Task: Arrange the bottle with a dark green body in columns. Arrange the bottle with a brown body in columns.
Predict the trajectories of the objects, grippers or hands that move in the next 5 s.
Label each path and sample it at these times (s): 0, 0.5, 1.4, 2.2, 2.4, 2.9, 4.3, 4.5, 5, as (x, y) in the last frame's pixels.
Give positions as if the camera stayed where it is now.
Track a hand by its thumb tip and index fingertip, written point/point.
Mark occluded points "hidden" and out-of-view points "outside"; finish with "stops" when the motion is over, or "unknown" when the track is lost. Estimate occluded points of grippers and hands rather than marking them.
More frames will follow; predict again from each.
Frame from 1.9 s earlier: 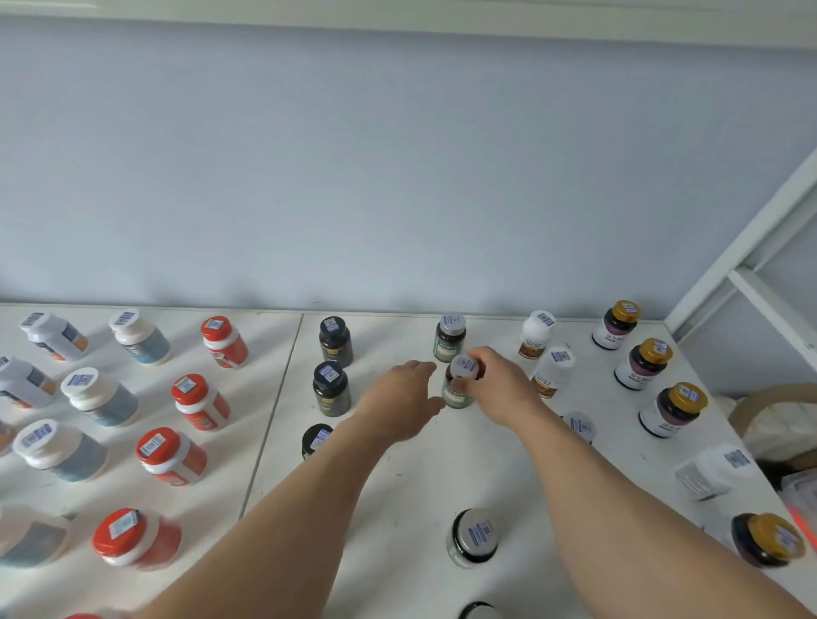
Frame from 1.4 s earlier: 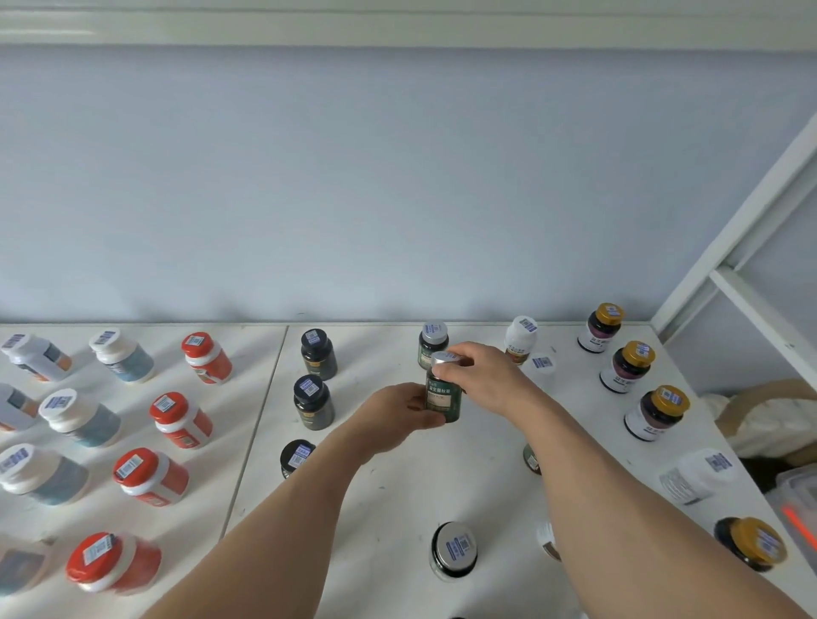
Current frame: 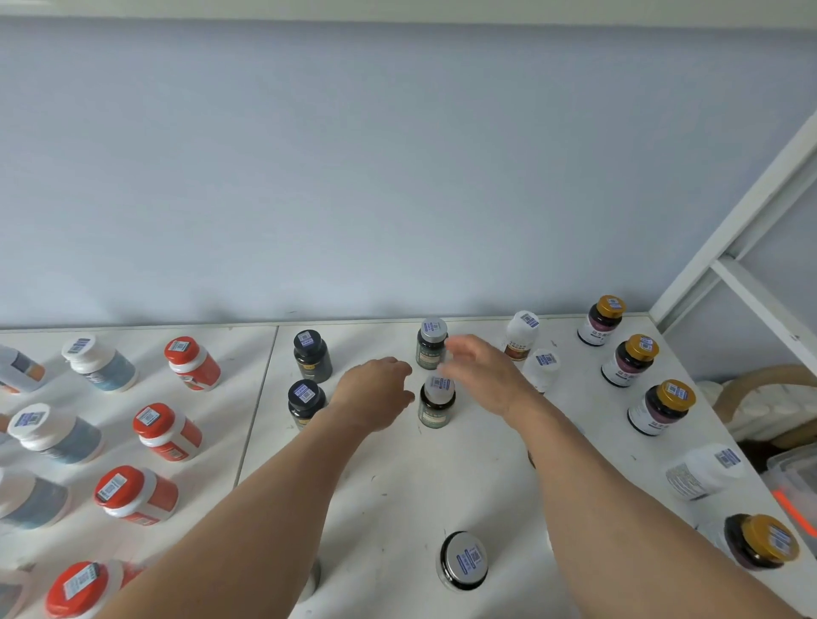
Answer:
dark green bottle with silver cap: (431, 343) (432, 338) (439, 321) (430, 342) stops
left hand: (411, 386)/(409, 363) (417, 357)/(403, 331) (439, 346)/(438, 334) (410, 353)/(403, 340) (413, 347)/(404, 337) (451, 406)/(444, 391) outside outside outside
right hand: (437, 367)/(442, 341) (426, 338)/(430, 326) (432, 301)/(432, 299) (423, 342)/(428, 309) (429, 327)/(428, 321) (474, 399)/(469, 389) outside outside outside

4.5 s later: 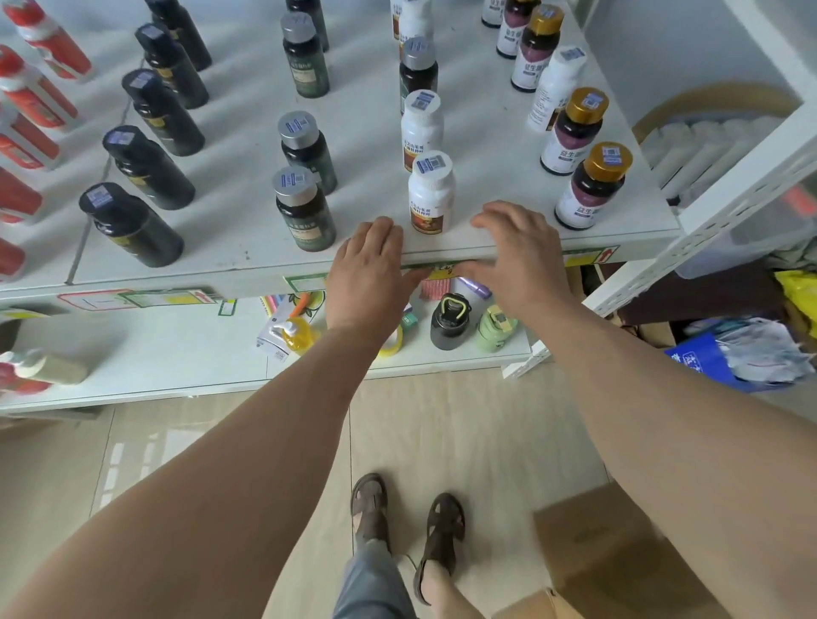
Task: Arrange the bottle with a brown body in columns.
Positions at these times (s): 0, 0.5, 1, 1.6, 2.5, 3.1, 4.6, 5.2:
white bottle with brown label: (431, 193) (431, 193) (433, 200) (440, 196) (431, 205) stops
left hand: (423, 270)/(391, 238) (418, 265)/(396, 227) (431, 222)/(406, 183) (444, 207)/(442, 194) (409, 200)/(395, 159) (399, 121)/(375, 89) (393, 126)/(395, 88) (394, 94)/(395, 55)
right hand: (456, 267)/(473, 225) (456, 258)/(473, 218) (420, 182)/(427, 155) (428, 131)/(432, 138) (414, 179)/(423, 142) (408, 104)/(419, 71) (411, 109)/(411, 79) (417, 60)/(426, 36)

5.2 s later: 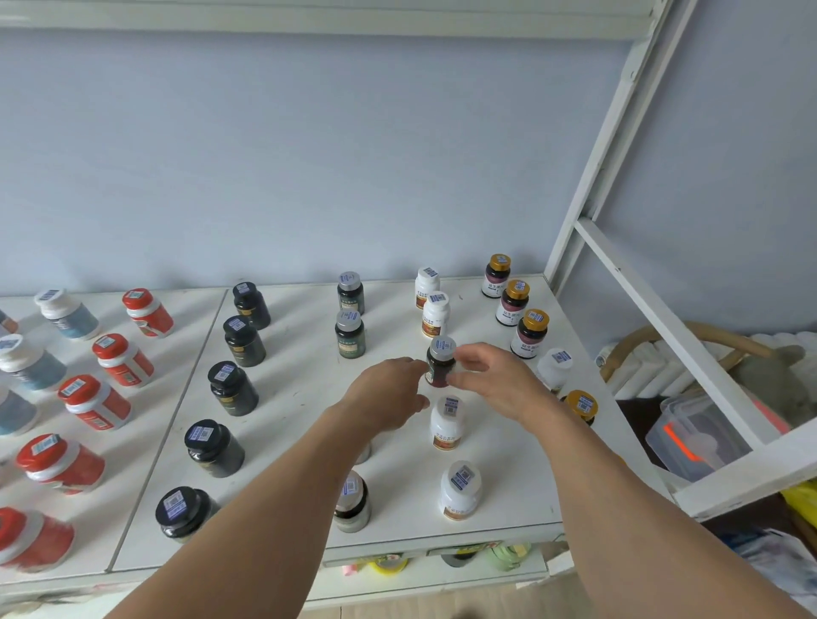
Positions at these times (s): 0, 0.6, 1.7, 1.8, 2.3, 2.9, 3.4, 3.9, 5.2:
dark green bottle with silver cap: (440, 361) (438, 354) (433, 334) (428, 338) (382, 358) (346, 377) stops
left hand: (427, 393)/(426, 356) (427, 378)/(411, 345) (434, 363)/(428, 345) (416, 363)/(406, 337) (353, 356)/(347, 348) (326, 355)/(322, 351) (383, 319)/(377, 310) (427, 324)/(410, 305) (409, 321)/(407, 305)
right hand: (447, 376)/(451, 349) (431, 346)/(431, 324) (420, 312)/(428, 309) (417, 322)/(426, 316) (371, 354)/(386, 339) (333, 380)/(352, 361) (405, 309)/(417, 295) (430, 303)/(435, 293) (425, 326)/(421, 304)

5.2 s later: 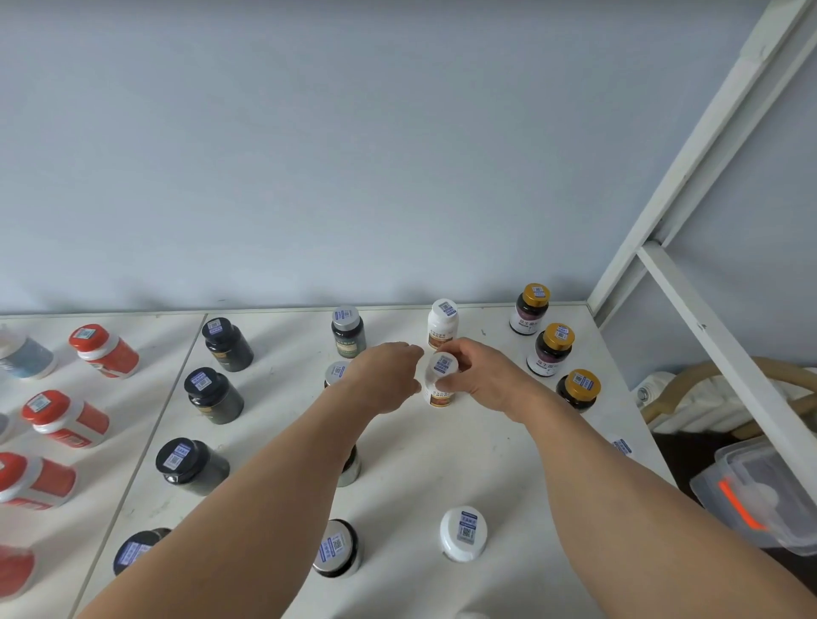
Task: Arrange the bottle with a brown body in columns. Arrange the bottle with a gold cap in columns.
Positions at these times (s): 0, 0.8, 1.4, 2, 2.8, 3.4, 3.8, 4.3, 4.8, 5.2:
white bottle with brown label: (443, 322) (443, 323) (436, 301) (433, 313) (432, 325) stops
left hand: (418, 376)/(416, 350) (423, 342)/(411, 314) (438, 319)/(440, 314) (428, 336)/(416, 325) (416, 326)/(411, 316) (493, 467)/(482, 435) outside/(590, 577) outside outside/(567, 617) outside/(576, 612)
right hand: (438, 387)/(434, 353) (431, 318)/(442, 302) (424, 276)/(427, 282) (426, 306)/(428, 293) (446, 316)/(442, 319) (528, 467)/(522, 442) outside/(715, 599) outside outside outside

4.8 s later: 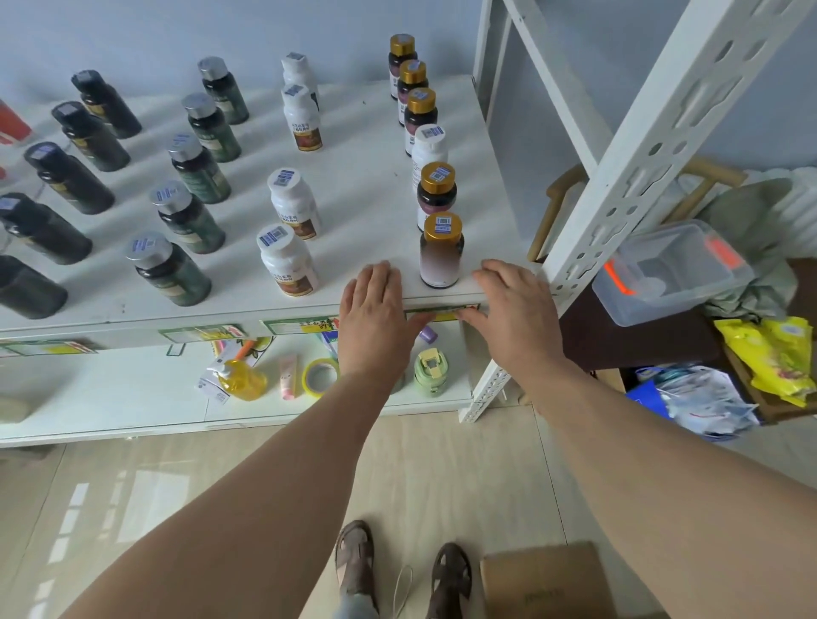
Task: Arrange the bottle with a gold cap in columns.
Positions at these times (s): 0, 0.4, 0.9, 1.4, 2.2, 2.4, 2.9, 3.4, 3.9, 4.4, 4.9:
dark bottle with gold cap: (435, 193) (435, 193) (435, 193) (435, 193) (435, 193) (435, 193) (434, 195) (428, 176) (432, 152) (433, 189) (434, 188)
left hand: (428, 310)/(387, 270) (425, 305)/(389, 259) (447, 282)/(425, 258) (455, 272)/(451, 261) (414, 268)/(402, 247) (408, 258)/(397, 238) (409, 205)/(398, 182) (426, 204)/(409, 182) (434, 178)/(432, 172) (415, 198)/(405, 167) (404, 169)/(393, 139)
right hand: (463, 315)/(478, 281) (461, 311)/(476, 279) (430, 243)/(441, 207) (425, 208)/(445, 192) (430, 247)/(439, 217) (429, 232)/(446, 198) (422, 186)/(437, 160) (414, 129)/(427, 132) (415, 100)/(423, 107) (422, 177)/(430, 156) (422, 116)/(448, 102)

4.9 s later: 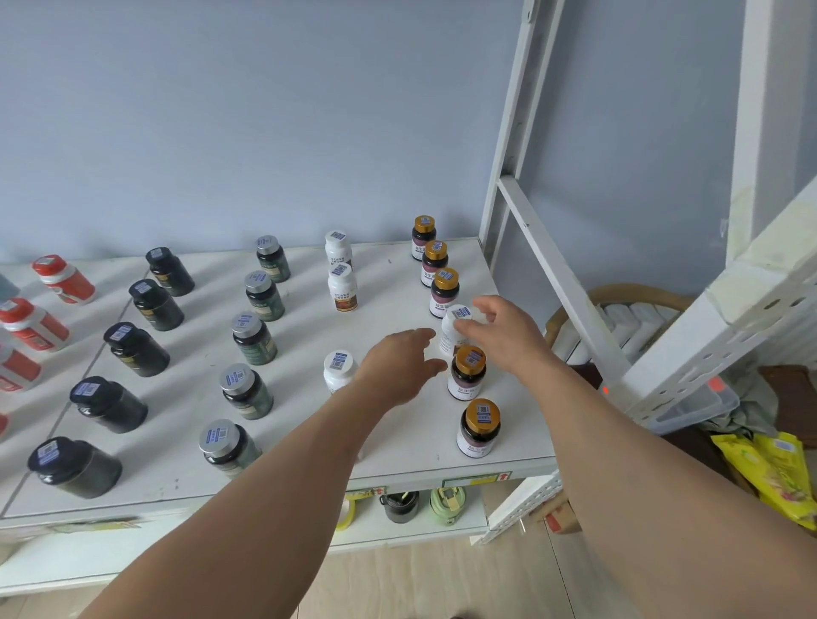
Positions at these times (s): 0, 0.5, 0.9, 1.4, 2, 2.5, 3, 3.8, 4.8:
white bottle with brown label: (456, 328) (452, 323) (433, 298) (411, 290) (348, 312) (328, 314) (336, 291) (336, 291) hidden
left hand: (444, 356)/(430, 324) (442, 333)/(427, 306) (443, 318)/(436, 311) (415, 316)/(408, 306) (332, 312)/(339, 290) (325, 301)/(325, 288) (405, 284)/(404, 262) (444, 295)/(441, 291) (425, 284)/(422, 262)
right hand: (458, 315)/(475, 295) (439, 309)/(447, 303) (417, 273)/(430, 283) (400, 268)/(412, 274) (343, 313)/(354, 299) (337, 324)/(349, 299) (428, 275)/(434, 251) (428, 260)/(439, 256) (435, 290)/(446, 269)

